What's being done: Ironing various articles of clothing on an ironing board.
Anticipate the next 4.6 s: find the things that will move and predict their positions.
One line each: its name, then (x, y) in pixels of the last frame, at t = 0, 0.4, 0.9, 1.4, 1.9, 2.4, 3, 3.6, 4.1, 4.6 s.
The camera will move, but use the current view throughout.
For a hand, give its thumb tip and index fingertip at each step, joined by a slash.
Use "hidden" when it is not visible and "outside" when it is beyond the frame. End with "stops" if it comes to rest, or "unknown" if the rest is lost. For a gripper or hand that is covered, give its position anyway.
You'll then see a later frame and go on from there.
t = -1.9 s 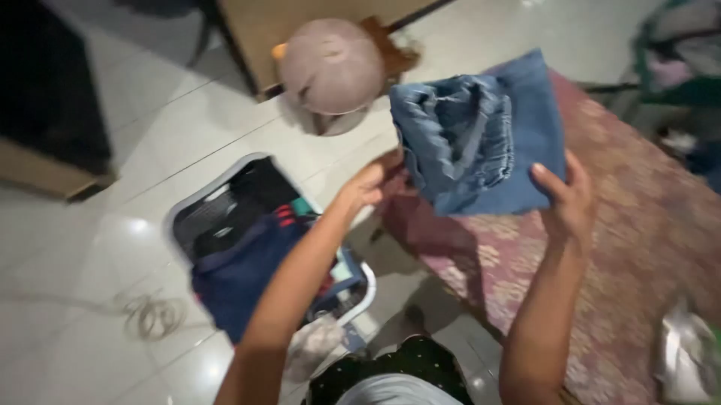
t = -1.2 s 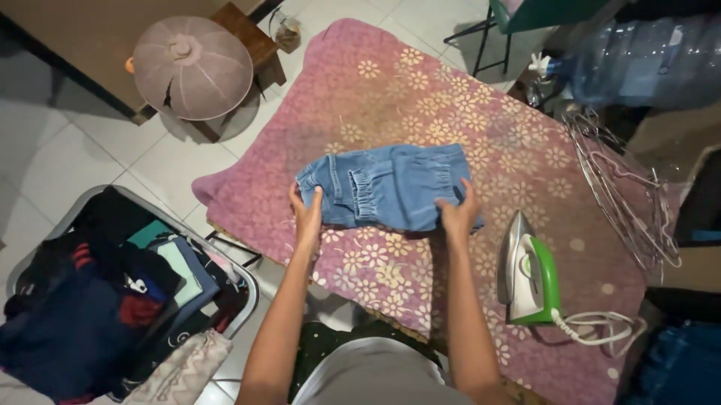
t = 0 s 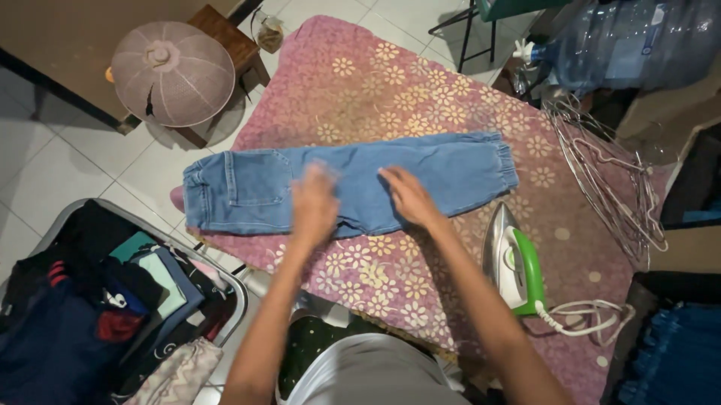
green and white clothes iron: (513, 264) (513, 264) (513, 264) (504, 251) (451, 146) (428, 204) (383, 229) (349, 231) (298, 192) (332, 187)
left hand: (332, 200)/(334, 173) (355, 204)/(339, 173) (361, 234)/(345, 206) (336, 226)/(335, 217) (328, 246)/(337, 227) (333, 243)/(334, 204) (331, 250)/(326, 211) (223, 199)/(203, 183) (224, 197)/(205, 182) (285, 194)/(282, 161)
right hand: (406, 178)/(398, 164) (510, 145)/(512, 137) (483, 157)/(495, 138) (519, 237)/(526, 226) (458, 115)/(466, 114) (432, 186)/(441, 174) (387, 221)/(391, 202) (347, 230)/(343, 212) (292, 174)/(297, 159) (328, 164)/(338, 155)

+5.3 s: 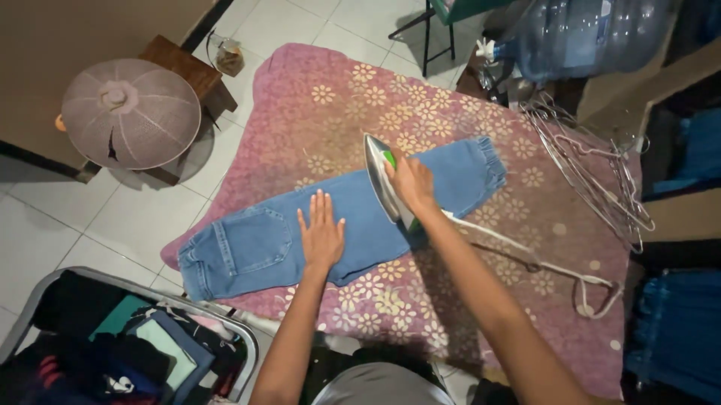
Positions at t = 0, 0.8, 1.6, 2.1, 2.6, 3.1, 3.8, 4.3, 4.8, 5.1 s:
light blue denim jeans: (347, 223) (347, 223) (347, 223) (347, 223) (341, 223) (339, 221) (335, 240) (332, 233) (332, 240) (337, 246)
green and white clothes iron: (391, 183) (445, 222) (436, 190) (459, 268) (508, 254) (449, 158) (394, 187) (364, 265) (384, 244) (388, 208)
left hand: (343, 220)/(325, 194) (302, 231)/(281, 209) (262, 227)/(246, 207) (339, 221)/(326, 195) (401, 197)/(402, 190) (289, 241)/(285, 233) (215, 312)/(227, 283) (234, 323)/(249, 302) (237, 303)/(246, 278) (226, 329)/(229, 298)
right hand: (385, 162)/(394, 150) (440, 213)/(439, 191) (430, 168)/(436, 157) (452, 257)/(456, 240) (509, 237)/(515, 226) (444, 130)/(453, 127) (383, 164)/(391, 151) (345, 254)/(342, 234) (371, 244)/(367, 228) (376, 206)/(368, 189)

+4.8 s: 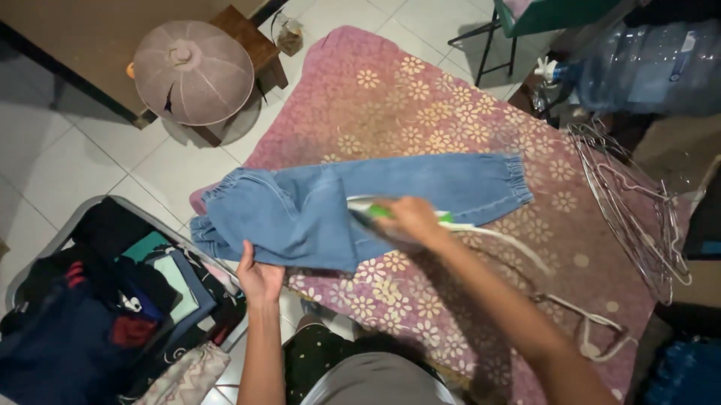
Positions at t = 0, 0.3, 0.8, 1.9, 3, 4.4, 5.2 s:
light blue denim jeans: (344, 208) (347, 214) (353, 199) (373, 206) (415, 191) (405, 188) (405, 188)
green and white clothes iron: (392, 219) (404, 186) (396, 191) (574, 266) (574, 266) (458, 144) (400, 168)
left hand: (243, 241)/(257, 222) (227, 259)/(237, 234) (260, 198)/(278, 179) (282, 190)/(276, 168) (292, 238)/(288, 231) (363, 156)/(359, 124) (284, 192)/(271, 176)
right hand: (380, 220)/(380, 205) (394, 186)/(391, 168) (360, 183)/(363, 176) (523, 176)/(534, 171) (562, 251)/(581, 237) (460, 124)/(472, 113) (396, 150)/(409, 133)

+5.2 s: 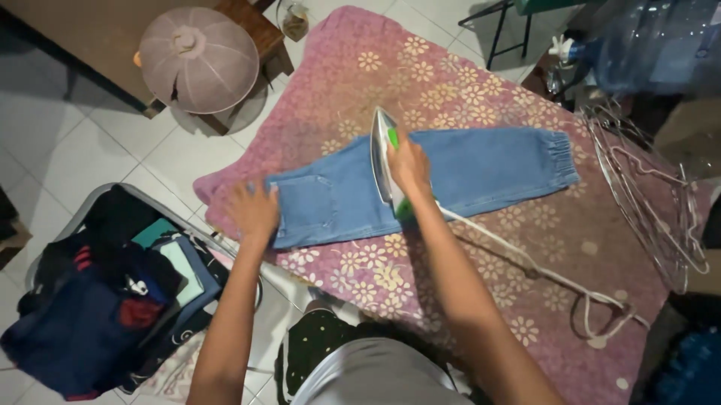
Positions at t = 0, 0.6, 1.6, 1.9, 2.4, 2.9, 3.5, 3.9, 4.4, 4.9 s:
light blue denim jeans: (417, 182) (417, 182) (417, 182) (417, 182) (400, 179) (380, 177) (365, 180) (369, 177) (355, 173) (352, 175)
green and white clothes iron: (391, 163) (342, 186) (430, 191) (504, 195) (541, 236) (515, 159) (431, 174) (416, 195) (383, 179) (379, 182)
left hand: (278, 191)/(263, 175) (260, 208)/(246, 209) (267, 206)/(258, 181) (363, 236)/(375, 216) (437, 198)/(440, 196) (305, 179)/(293, 172) (248, 183)/(237, 179) (336, 182)/(323, 134) (323, 134)/(326, 111) (287, 218)/(282, 196)
right hand: (387, 144)/(400, 126) (339, 167)/(346, 149) (434, 173)/(445, 163) (517, 173)/(532, 168) (567, 226)/(585, 218) (526, 136)/(537, 129) (435, 155)/(446, 138) (417, 178)/(431, 161) (383, 163)/(394, 146) (374, 166)/(382, 147)

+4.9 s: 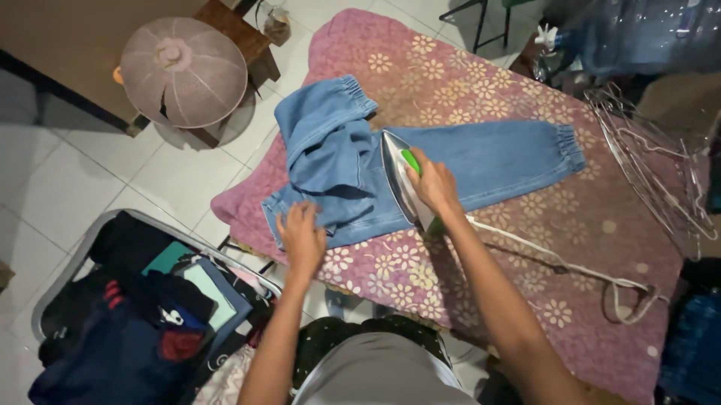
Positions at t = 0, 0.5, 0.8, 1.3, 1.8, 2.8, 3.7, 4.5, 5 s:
light blue denim jeans: (383, 178) (385, 184) (387, 170) (398, 176) (400, 179) (400, 178) (428, 170) (359, 197) (361, 204)
green and white clothes iron: (409, 182) (434, 198) (406, 216) (360, 225) (439, 182) (587, 226) (603, 232) stops
left hand: (321, 227)/(315, 205) (250, 168)/(233, 162) (314, 210)/(291, 205) (277, 203)/(259, 189) (287, 165)/(273, 153) (381, 83)/(367, 105) (355, 232)/(331, 187) (315, 212)/(307, 199) (328, 218)/(305, 193)
right hand: (406, 166)/(412, 147) (436, 190)/(440, 168) (408, 219)/(397, 195) (346, 225)/(336, 206) (429, 179)/(422, 159) (584, 212)/(595, 203) (570, 142)/(571, 133) (406, 171)/(407, 150) (420, 172)/(433, 159)

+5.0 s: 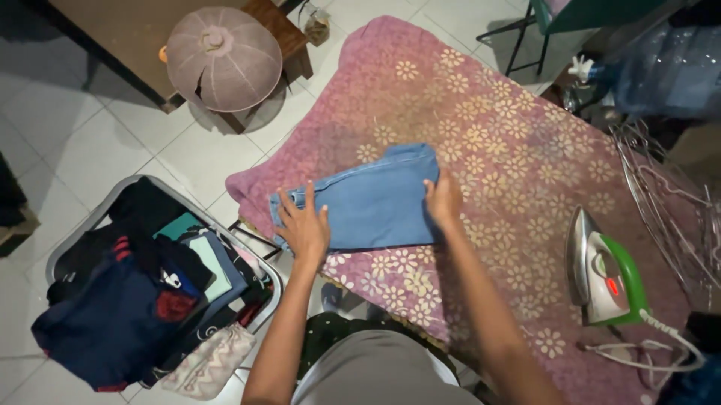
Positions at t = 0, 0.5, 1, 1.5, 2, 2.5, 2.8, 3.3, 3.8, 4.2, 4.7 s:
light blue denim jeans: (363, 202) (435, 205) (431, 199) (431, 199) (431, 199) (445, 194) (461, 136) (435, 177) (438, 185) (521, 106) (437, 188)
green and white clothes iron: (605, 271) (601, 268) (492, 188) (436, 210) (515, 210) (580, 229) stops
left hand: (326, 211)/(308, 183) (383, 209)/(350, 197) (385, 206)/(341, 194) (383, 206)/(344, 194) (381, 206)/(344, 193) (388, 192)/(376, 182) (397, 178)/(375, 147) (404, 210)/(387, 185) (437, 160)/(438, 130) (485, 87)/(475, 85) (413, 199)/(400, 211)
right hand: (426, 179)/(441, 168) (603, 264)/(612, 258) (501, 171)/(516, 171) (438, 201)/(452, 201) (525, 206)/(534, 206) (390, 239)/(416, 179) (470, 165)/(472, 150) (444, 198)/(450, 174) (454, 212)/(455, 218) (544, 134)/(512, 141) (475, 201)/(488, 199)

